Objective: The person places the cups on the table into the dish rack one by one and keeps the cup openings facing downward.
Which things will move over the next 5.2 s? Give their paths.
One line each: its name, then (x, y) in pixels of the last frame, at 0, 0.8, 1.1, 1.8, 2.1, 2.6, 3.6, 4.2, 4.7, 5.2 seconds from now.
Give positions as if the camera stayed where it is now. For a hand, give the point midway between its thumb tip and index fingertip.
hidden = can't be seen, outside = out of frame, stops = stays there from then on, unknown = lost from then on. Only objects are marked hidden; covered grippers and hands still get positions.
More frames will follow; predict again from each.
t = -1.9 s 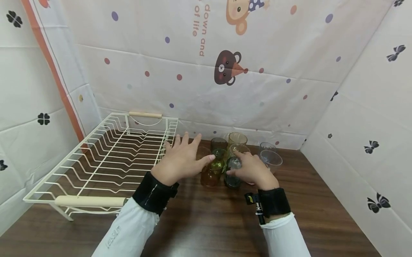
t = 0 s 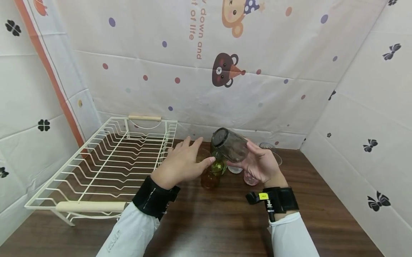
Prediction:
smoky gray glass cup: (229, 145) (218, 149) (216, 149) (187, 151) (169, 143) (163, 134) (168, 127) (171, 128) stops
tall clear glass cup: (275, 159) (275, 159) (275, 159) (275, 159) (275, 159) (275, 159) (275, 159) (275, 159) (275, 159) (284, 166)
left hand: (209, 148) (218, 136) (218, 138) (188, 141) (169, 133) (161, 131) (161, 126) (162, 122) (162, 119) (191, 127)
right hand: (241, 138) (228, 142) (224, 140) (264, 138) (267, 148) (271, 154) (270, 156) (270, 155) (269, 154) (283, 152)

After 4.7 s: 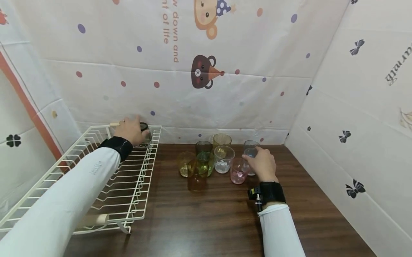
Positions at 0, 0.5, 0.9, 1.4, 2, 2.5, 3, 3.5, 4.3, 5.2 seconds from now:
tall clear glass cup: (250, 161) (258, 163) (271, 148) (257, 144) (242, 141) (235, 139) (225, 140) (213, 147) (212, 146) (165, 143)
left hand: (143, 124) (171, 130) (210, 146) (212, 133) (209, 134) (212, 136) (208, 137) (210, 138) (207, 138) (162, 130)
right hand: (252, 152) (265, 149) (282, 139) (273, 137) (257, 137) (248, 135) (235, 134) (221, 138) (220, 136) (246, 138)

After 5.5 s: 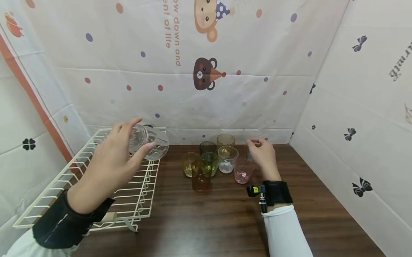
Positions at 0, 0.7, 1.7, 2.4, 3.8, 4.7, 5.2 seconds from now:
tall clear glass cup: (149, 142) (139, 155) (147, 146) (146, 146) (142, 149) stops
pink glass cup: (243, 172) (243, 172) (243, 172) (243, 172) (248, 163) (229, 144) (222, 143)
left hand: (147, 131) (141, 146) (145, 141) (145, 141) (191, 146) (220, 147) (221, 148)
right hand: (251, 140) (239, 162) (241, 165) (242, 165) (247, 156) (239, 135) (229, 132)

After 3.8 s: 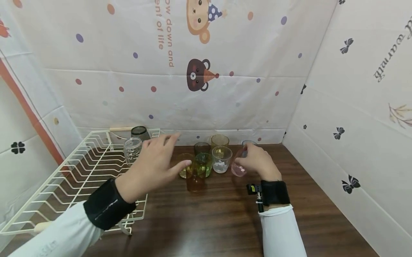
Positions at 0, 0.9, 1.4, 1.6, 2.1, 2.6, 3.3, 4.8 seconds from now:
pink glass cup: (241, 163) (223, 145) (216, 145) (216, 145) (212, 145) (210, 146) (199, 143) (138, 151)
left hand: (184, 147) (213, 147) (214, 148) (214, 146) (208, 143) (208, 142) (201, 136) (135, 145)
right hand: (241, 156) (232, 135) (222, 132) (221, 131) (216, 133) (214, 134) (208, 135) (221, 154)

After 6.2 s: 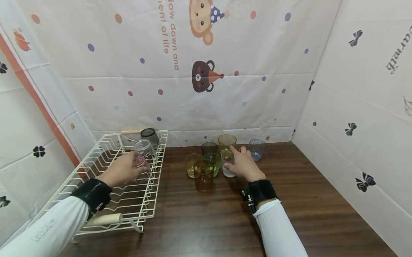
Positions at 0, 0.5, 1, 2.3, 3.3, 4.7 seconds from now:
clear faceted glass cup: (229, 165) (229, 167) (232, 172) (234, 150) (213, 143) (194, 144)
left hand: (143, 166) (144, 166) (144, 166) (171, 146) (211, 145) (205, 140)
right hand: (229, 155) (228, 159) (229, 160) (243, 139) (225, 135) (214, 140)

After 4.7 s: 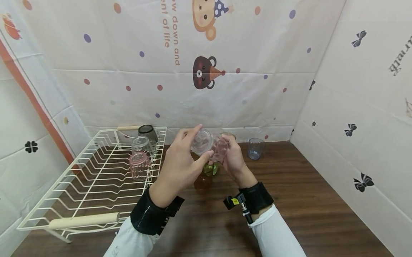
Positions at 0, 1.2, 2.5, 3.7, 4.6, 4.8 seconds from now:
clear faceted glass cup: (209, 145) (168, 146) (137, 172) (138, 183) stops
left hand: (208, 139) (170, 141) (135, 169) (137, 177) (142, 172) (142, 170)
right hand: (217, 138) (198, 156) (199, 166) stops

